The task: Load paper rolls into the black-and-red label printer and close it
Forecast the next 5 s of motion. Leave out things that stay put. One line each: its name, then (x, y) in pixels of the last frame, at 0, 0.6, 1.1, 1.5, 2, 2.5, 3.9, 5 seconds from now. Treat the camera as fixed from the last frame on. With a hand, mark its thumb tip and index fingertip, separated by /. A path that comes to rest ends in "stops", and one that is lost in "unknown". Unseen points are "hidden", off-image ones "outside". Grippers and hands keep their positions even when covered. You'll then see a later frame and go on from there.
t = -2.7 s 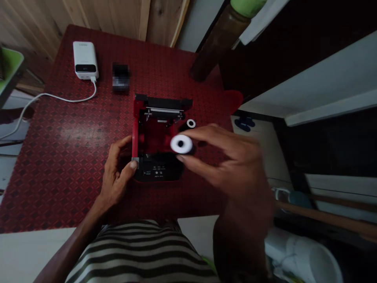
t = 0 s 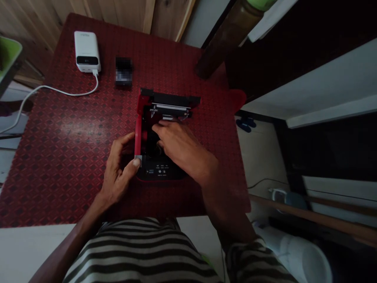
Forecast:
black paper roll with white end: (154, 139) (156, 142) hidden hidden hidden hidden (158, 142) (176, 135)
left hand: (139, 157)/(137, 136) (140, 121)/(131, 100) (147, 124)/(139, 109) (144, 145)/(138, 126) (143, 145)/(136, 127) (141, 154)/(135, 135) (136, 156)/(135, 134) (143, 168)/(135, 134)
right hand: (162, 134)/(150, 138) (164, 149)/(157, 160) (170, 160)/(154, 162) (168, 161)/(156, 159) (168, 166)/(166, 150) (161, 175)/(191, 149) (175, 171)/(187, 148) (178, 139)/(173, 132)

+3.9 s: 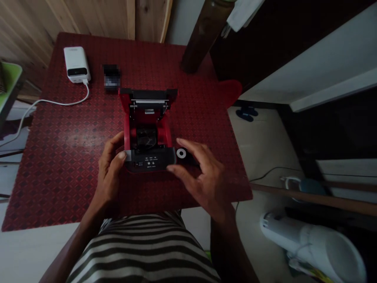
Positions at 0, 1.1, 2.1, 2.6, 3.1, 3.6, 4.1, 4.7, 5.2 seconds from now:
black paper roll with white end: (181, 155) hidden (181, 155) (212, 150) (145, 132) (144, 137) (143, 139) (146, 137) hidden
black paper roll with white end: (147, 138) (161, 128) (183, 117) stops
left hand: (126, 151)/(126, 133) (134, 163)/(125, 133) (132, 162)/(125, 132) (133, 164)/(124, 134) (134, 163)/(126, 132) (134, 163)/(126, 132) (134, 163)/(127, 133) (107, 69)/(123, 89) (133, 138)/(125, 120)
right hand: (164, 162)/(172, 139) (163, 132)/(158, 126) (190, 156)/(185, 147) (197, 160)/(196, 146) (151, 132)/(145, 137) (149, 131)/(142, 136) (148, 140)/(145, 151) (156, 141)/(151, 153) (162, 151)/(153, 159)

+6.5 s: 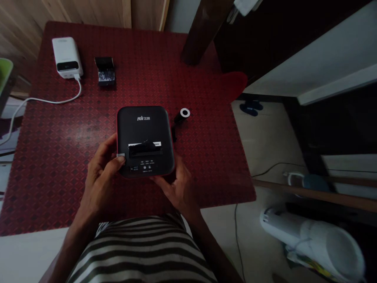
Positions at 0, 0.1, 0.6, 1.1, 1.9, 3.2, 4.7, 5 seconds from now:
black paper roll with white end: hidden hidden (143, 143) (143, 143) (140, 133) (175, 152) hidden hidden
black paper roll with white end: (183, 116) (183, 116) (183, 116) (183, 116) (183, 116) (184, 115) (140, 136) (143, 137)
right hand: (148, 172)/(164, 148) (148, 172)/(162, 149) (148, 171)/(163, 149) (175, 156)/(173, 138) (144, 132)/(134, 135) (195, 133)/(194, 126) (148, 133)/(139, 139) (151, 133)/(137, 137)

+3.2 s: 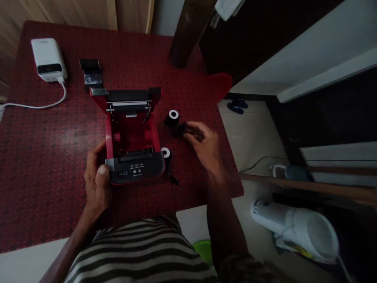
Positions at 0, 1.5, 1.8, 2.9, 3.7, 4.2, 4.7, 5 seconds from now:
black paper roll with white end: (173, 117) (129, 140) (132, 141) hidden hidden hidden hidden (131, 143)
left hand: (104, 163)/(108, 141) (106, 164)/(111, 142) (106, 164)/(111, 142) (105, 118)/(106, 120) (110, 148)/(109, 134) (112, 161)/(108, 139) stops
right hand: (184, 134)/(183, 127) (137, 137)/(129, 143) (141, 136)/(127, 141) (143, 161)/(128, 164) (141, 167)/(125, 158) (141, 182)/(165, 146) (141, 177)/(164, 146) (141, 177)/(163, 146)

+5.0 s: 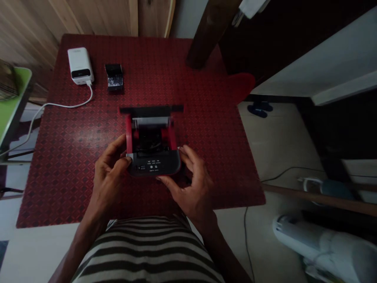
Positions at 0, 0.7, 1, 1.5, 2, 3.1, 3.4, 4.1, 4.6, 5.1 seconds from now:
black-and-red label printer: (153, 144) (151, 137) (153, 137) (153, 137) (151, 137) (151, 137) (152, 136) (151, 136) (152, 135) (152, 140)
black paper roll with white end: hidden hidden hidden hidden (181, 153) (180, 152) (201, 143) (147, 137) (144, 138) (146, 144)
black paper roll with white end: (150, 141) (150, 141) (147, 138) (146, 135) (196, 112) (188, 118) stops
left hand: (132, 155)/(130, 135) (139, 166)/(128, 135) (160, 175)/(127, 135) (160, 176)/(128, 135) (157, 175)/(128, 135) (156, 174)/(128, 134) (157, 174)/(127, 134) (158, 174)/(128, 134) (135, 169)/(114, 123) (131, 111)/(127, 116)
right hand: (157, 173)/(181, 144) (168, 145)/(158, 139) (149, 132)/(139, 134) (155, 134)/(144, 133) (187, 118)/(191, 110) (178, 158)/(174, 150) (190, 149)/(185, 138) (154, 132)/(146, 138) (150, 146)/(144, 156) (162, 154)/(151, 156)

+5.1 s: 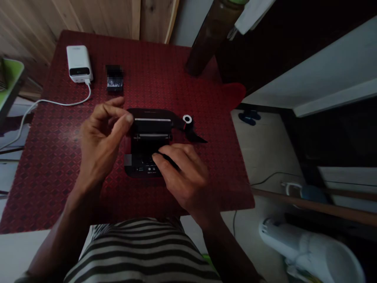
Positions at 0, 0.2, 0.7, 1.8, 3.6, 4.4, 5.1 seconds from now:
black paper roll with white end: (147, 147) hidden hidden hidden (208, 156) (183, 162) hidden
black paper roll with white end: (187, 122) (187, 122) (187, 122) (187, 122) (187, 122) (187, 122) (197, 140)
left hand: (133, 113)/(127, 117) (135, 142)/(123, 122) (136, 145)/(129, 128) (131, 155)/(128, 139) (129, 160)/(128, 139) stops
right hand: (161, 157)/(150, 159) (159, 161)/(148, 161) (156, 161)/(147, 160) (155, 173)/(168, 155) (200, 162)/(204, 150) (214, 131)/(208, 126) (186, 146)/(175, 130)

